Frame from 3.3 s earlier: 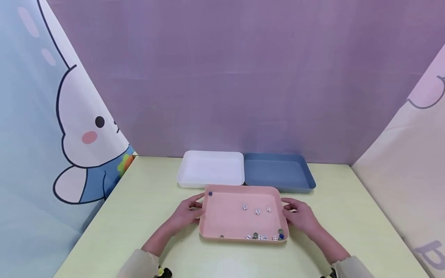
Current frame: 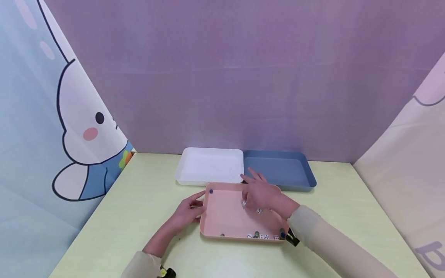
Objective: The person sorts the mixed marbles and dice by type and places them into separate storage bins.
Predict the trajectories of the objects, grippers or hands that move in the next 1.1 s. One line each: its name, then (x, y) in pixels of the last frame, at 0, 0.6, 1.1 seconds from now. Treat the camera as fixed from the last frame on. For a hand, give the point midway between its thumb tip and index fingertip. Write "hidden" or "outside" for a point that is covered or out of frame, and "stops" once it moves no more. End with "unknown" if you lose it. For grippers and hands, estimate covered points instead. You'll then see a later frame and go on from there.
white die: (244, 203) (248, 181) (252, 164)
right hand: (245, 206) (248, 184) (252, 166)

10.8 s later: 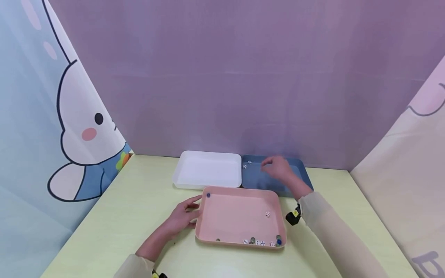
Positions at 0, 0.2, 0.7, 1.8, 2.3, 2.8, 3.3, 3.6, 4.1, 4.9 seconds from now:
white die: (268, 214) (268, 214) (268, 214) hidden (263, 208) (258, 192) (255, 173) (255, 165) (254, 158) (252, 158)
right hand: (260, 167) (258, 173) (258, 198) (267, 210) (265, 207) (256, 195) (254, 175) (254, 167) (254, 161) (253, 159)

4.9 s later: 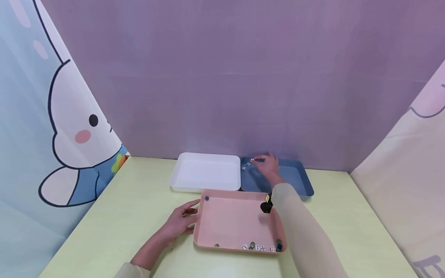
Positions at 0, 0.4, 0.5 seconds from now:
white die: (252, 160) (249, 170) (249, 170)

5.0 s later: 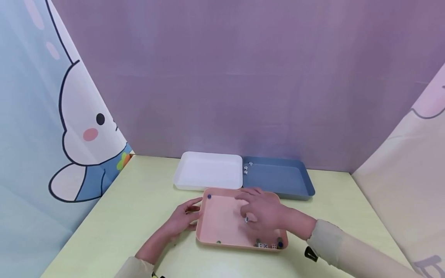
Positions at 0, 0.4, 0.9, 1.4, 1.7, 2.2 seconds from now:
white die: (247, 219) (249, 207) (253, 186) (253, 168) (257, 160) (260, 156)
right hand: (245, 221) (248, 208) (253, 187) (253, 170) (256, 161) (259, 157)

